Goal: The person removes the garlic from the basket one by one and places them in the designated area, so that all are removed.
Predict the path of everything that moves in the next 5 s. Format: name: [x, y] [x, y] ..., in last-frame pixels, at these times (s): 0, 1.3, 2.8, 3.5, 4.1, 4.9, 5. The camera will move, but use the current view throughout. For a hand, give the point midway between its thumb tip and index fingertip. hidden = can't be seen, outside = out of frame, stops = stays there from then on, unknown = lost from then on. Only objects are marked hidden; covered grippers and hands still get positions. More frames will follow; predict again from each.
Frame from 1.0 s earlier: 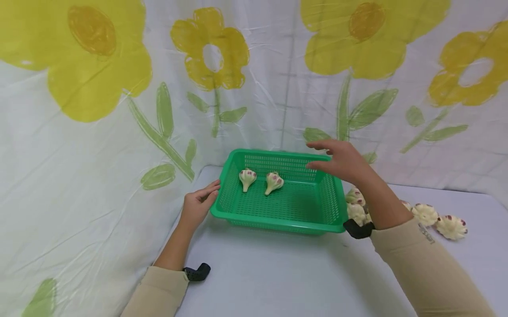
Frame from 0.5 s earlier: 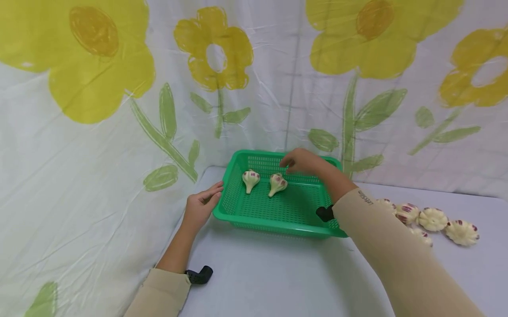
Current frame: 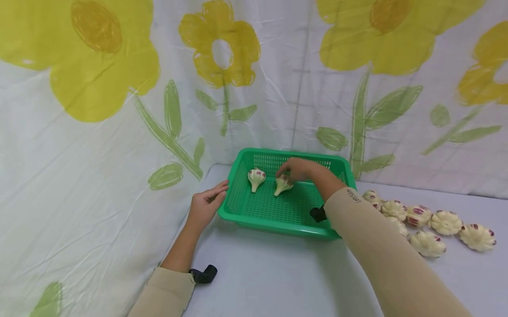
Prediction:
white garlic bulb with purple marks: [283, 183] [285, 190] [280, 188] [285, 168] [328, 161] [469, 219] [469, 224]
right hand: [277, 180] [277, 189] [274, 190] [279, 170] [319, 164] [462, 213] unknown

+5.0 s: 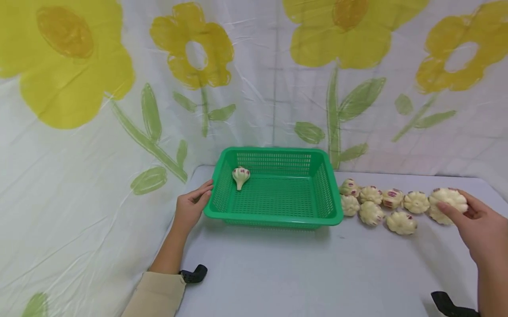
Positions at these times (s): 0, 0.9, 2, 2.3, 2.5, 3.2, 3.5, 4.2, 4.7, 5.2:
white garlic bulb with purple marks: [433, 199] [434, 231] [430, 224] [430, 224] [429, 224] [430, 224] [431, 225] [425, 221] stops

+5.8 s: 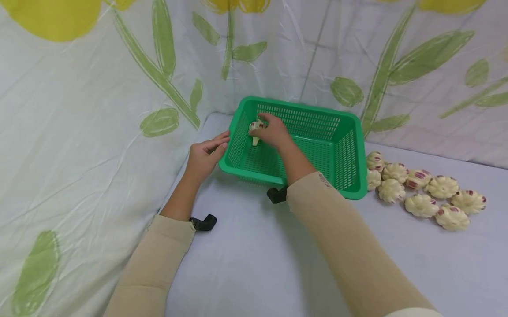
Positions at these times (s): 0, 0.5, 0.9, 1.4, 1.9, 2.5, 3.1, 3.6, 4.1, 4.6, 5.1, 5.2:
white garlic bulb with purple marks: [256, 130] [253, 138] [251, 142] [250, 144] [251, 147] [250, 148] [247, 146] [247, 148] [247, 140] [278, 135] [394, 151] [417, 162]
right hand: [249, 122] [246, 134] [245, 140] [245, 140] [245, 143] [243, 145] [241, 146] [241, 147] [240, 138] [271, 131] [391, 149] [414, 157]

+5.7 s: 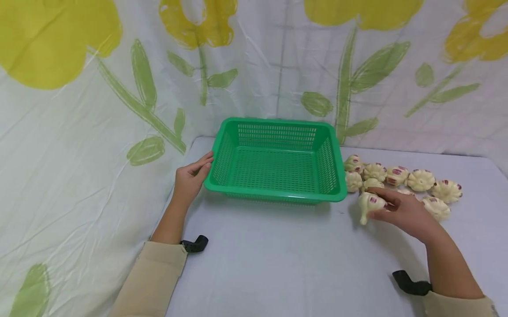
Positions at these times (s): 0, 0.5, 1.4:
white garlic bulb with purple marks: [370, 204] [364, 214] [359, 215]
right hand: [364, 200] [356, 210] [356, 213]

